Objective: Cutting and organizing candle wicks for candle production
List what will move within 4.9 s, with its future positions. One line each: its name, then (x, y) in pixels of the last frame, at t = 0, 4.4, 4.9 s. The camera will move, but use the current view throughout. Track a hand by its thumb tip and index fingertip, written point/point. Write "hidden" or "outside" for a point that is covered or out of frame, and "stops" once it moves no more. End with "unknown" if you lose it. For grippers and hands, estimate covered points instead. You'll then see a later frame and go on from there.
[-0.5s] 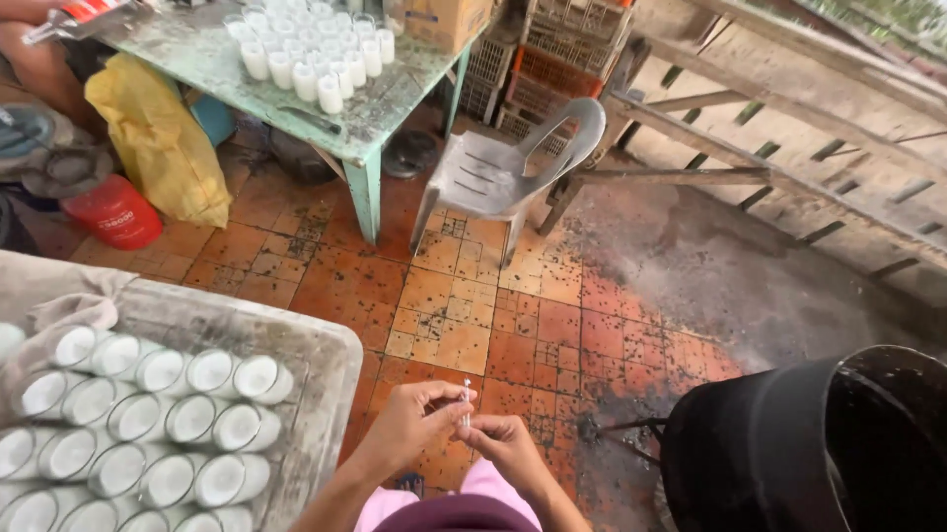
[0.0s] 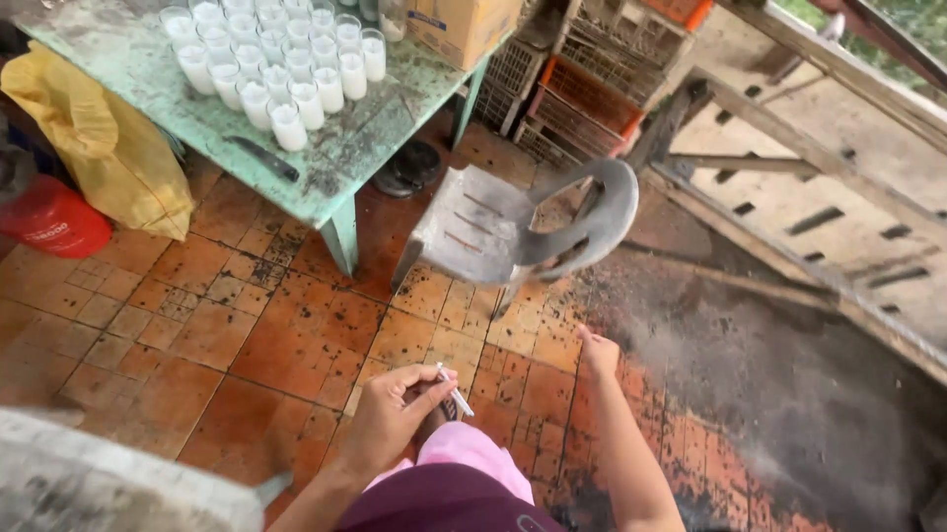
left hand: (450, 390)/(456, 378) outside outside

